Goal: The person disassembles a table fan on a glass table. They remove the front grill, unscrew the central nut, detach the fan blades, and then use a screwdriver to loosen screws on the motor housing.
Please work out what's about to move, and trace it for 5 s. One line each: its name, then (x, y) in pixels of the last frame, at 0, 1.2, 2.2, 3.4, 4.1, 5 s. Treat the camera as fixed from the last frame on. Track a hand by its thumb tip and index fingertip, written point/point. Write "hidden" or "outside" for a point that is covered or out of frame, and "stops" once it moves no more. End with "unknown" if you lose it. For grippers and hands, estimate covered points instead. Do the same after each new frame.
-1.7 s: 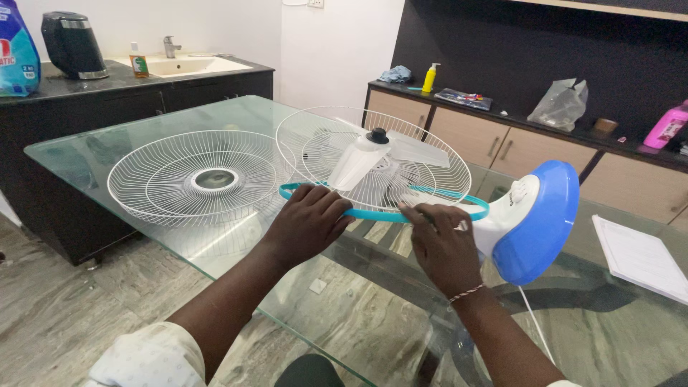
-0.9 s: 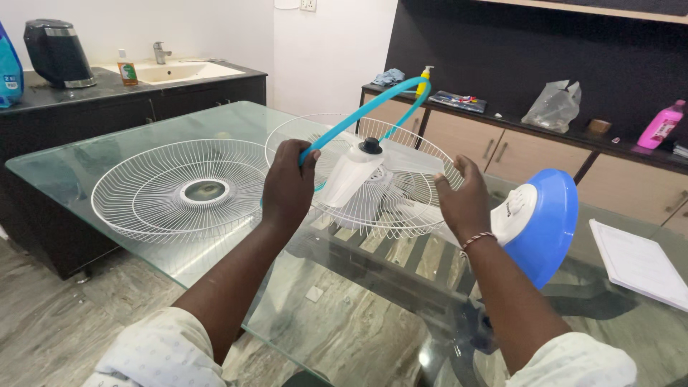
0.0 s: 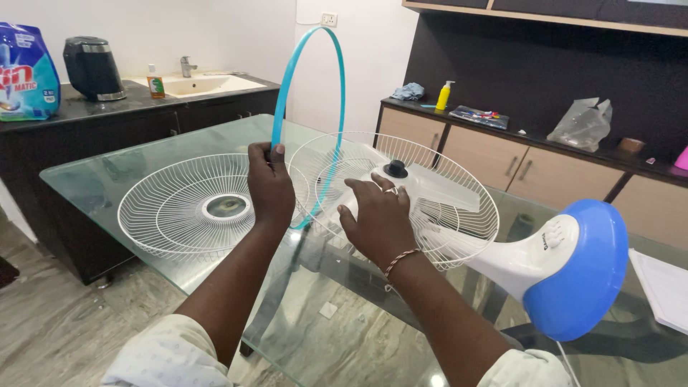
teal plastic grill ring: (308, 129) (196, 154) (208, 199) stops
black blade nut: (396, 169) (396, 169) (396, 169) (396, 169) (396, 169) (422, 188)
translucent white fan blades: (400, 181) (400, 181) (400, 181) (400, 181) (402, 200) (415, 176)
white and blue table fan body with rear grill: (446, 236) (446, 236) (446, 236) (446, 236) (446, 251) (439, 257)
left hand: (279, 145)/(277, 152) (96, 192)/(113, 190) (231, 247)/(212, 229) (297, 249)/(290, 220) (372, 216)/(358, 203) (426, 199)/(415, 183)
right hand: (342, 211)/(349, 184) (257, 232)/(243, 225) (287, 250)/(293, 222) (356, 244)/(360, 208) (403, 288)/(414, 290) (431, 199)/(434, 193)

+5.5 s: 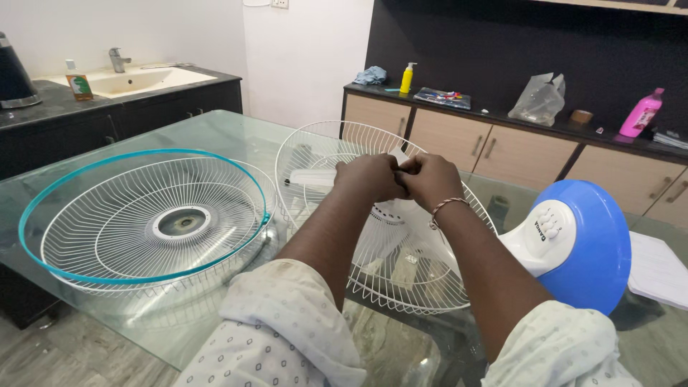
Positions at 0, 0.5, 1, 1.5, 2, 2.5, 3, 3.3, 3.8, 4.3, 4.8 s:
black blade nut: (401, 174) (405, 177) (397, 184) (382, 181) hidden hidden hidden hidden (374, 183) stops
translucent white fan blades: (409, 206) (412, 210) (404, 209) (390, 211) (387, 204) (366, 182) (392, 203) (386, 202) (379, 198) (380, 189) (376, 192)
white and blue table fan body with rear grill: (425, 245) (427, 249) (405, 253) (388, 248) (389, 242) (396, 240) (406, 245) (407, 250) (398, 244) (396, 244) (391, 245)
left hand: (411, 199)/(393, 178) (410, 204)/(396, 181) (401, 214)/(394, 175) (381, 218)/(379, 181) (374, 212)/(368, 173) (380, 205)/(368, 166) (380, 205)/(366, 175) (379, 208)/(367, 173) (370, 190)/(367, 173) (369, 185)/(376, 171) (372, 180)/(375, 169)
right hand: (398, 177)/(402, 172) (401, 176)/(404, 171) (394, 183)/(412, 189) (372, 177)/(388, 187) (362, 174)/(394, 183) (370, 171)/(387, 175) (363, 170)/(391, 182) (362, 176)/(394, 178) (365, 178)/(387, 186) (368, 201)/(381, 174) (367, 200)/(386, 177)

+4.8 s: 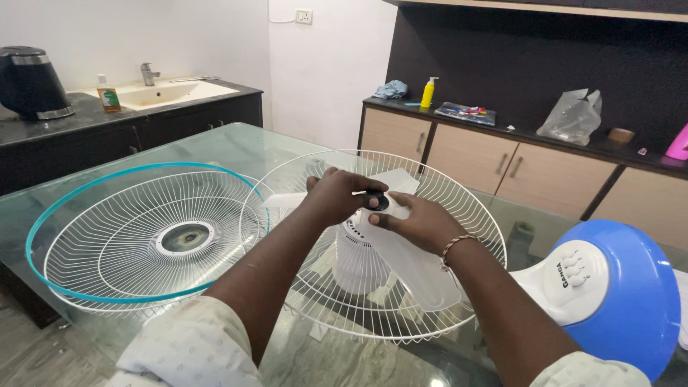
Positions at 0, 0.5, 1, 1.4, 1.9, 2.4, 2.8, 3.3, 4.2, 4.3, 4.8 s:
translucent white fan blades: (380, 215) (391, 216) (384, 215) (385, 214) (380, 217) (384, 218) (387, 218) (394, 213) (387, 218) (390, 217) (386, 208)
left hand: (377, 202)/(382, 190) (395, 199)/(370, 191) (393, 196)/(366, 196) (386, 195)/(369, 196) (391, 194)/(366, 198) (387, 199)/(361, 200) (394, 201)/(370, 198) (382, 191)/(363, 190) (392, 215)/(405, 202) (389, 206)/(380, 192) (383, 197)/(362, 168)
right hand: (370, 224)/(394, 198) (372, 225)/(390, 203) (369, 221)/(391, 207) (366, 217)/(391, 211) (366, 224)/(390, 211) (370, 231)/(396, 202) (377, 228)/(399, 206) (371, 216)/(393, 192) (383, 233)/(399, 197) (386, 230)/(400, 197) (381, 219)/(400, 190)

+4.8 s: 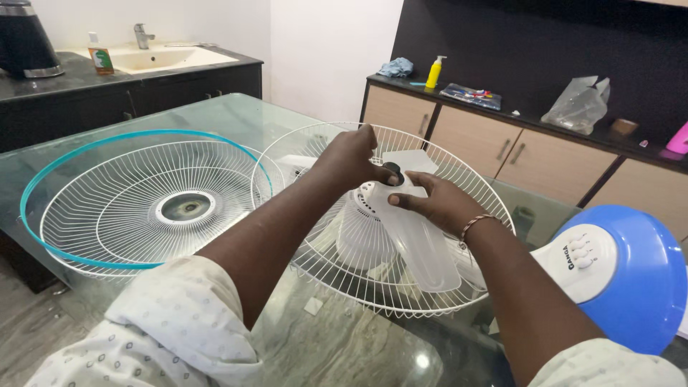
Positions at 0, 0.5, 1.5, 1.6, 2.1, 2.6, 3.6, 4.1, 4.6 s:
translucent white fan blades: (391, 191) (393, 194) (394, 194) (395, 195) (395, 196) (397, 198) (393, 205) (393, 208) (389, 204)
left hand: (389, 180)/(368, 150) (393, 180)/(371, 155) (389, 184)/(370, 175) (400, 180)/(371, 169) (408, 185)/(372, 176) (397, 182)/(388, 158) (396, 176)/(380, 167) (383, 173)/(382, 164) (387, 175)/(385, 166)

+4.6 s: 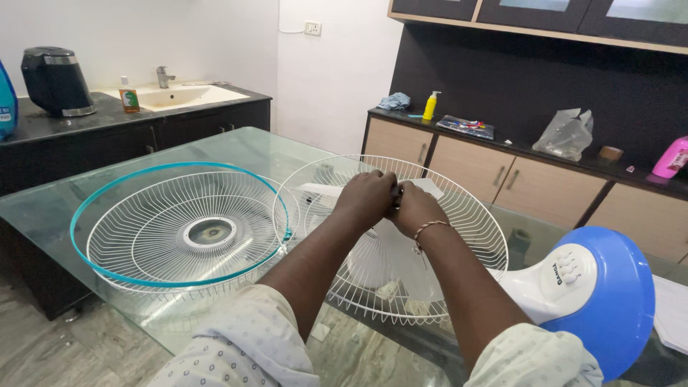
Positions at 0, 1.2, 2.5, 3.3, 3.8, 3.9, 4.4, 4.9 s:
black blade nut: (397, 193) (260, 176) (233, 259) stops
translucent white fan blades: (393, 220) (384, 203) (387, 201) (386, 201) (397, 208) (397, 206) (402, 209) (403, 206)
left hand: (391, 194)/(389, 187) (283, 177)/(268, 174) (234, 227)/(228, 238) (311, 173)/(302, 180) (398, 196)/(392, 189) (396, 198)/(393, 181) (387, 216)/(396, 194) (380, 221)/(393, 191)
right hand: (382, 214)/(401, 198) (378, 208)/(396, 194) (379, 208)/(399, 195) (379, 208)/(398, 194) (390, 214)/(398, 199) (391, 215)/(395, 195) (425, 206)/(413, 202) (413, 235)/(416, 222)

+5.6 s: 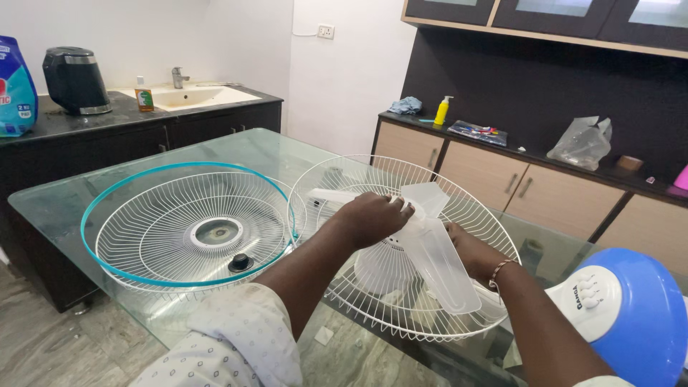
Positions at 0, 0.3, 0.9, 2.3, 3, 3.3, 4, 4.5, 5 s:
translucent white fan blades: (423, 220) (419, 219) (404, 213) (394, 217) (397, 213) (399, 207) (403, 206) stops
left hand: (391, 216)/(409, 202) (392, 211)/(406, 194) (396, 237)/(376, 186) (374, 219)/(369, 222) (371, 210)/(366, 211) (369, 203)/(369, 209) (381, 201)/(377, 202) (374, 199)/(383, 195) (399, 193)/(396, 202)
right hand: (427, 257)/(431, 237) (435, 251)/(427, 245) (449, 222)/(445, 227) (409, 210)/(405, 200) (403, 235)/(411, 197) (404, 225)/(410, 192) (414, 223)/(415, 195) (429, 216)/(409, 187) (422, 207)/(412, 187)

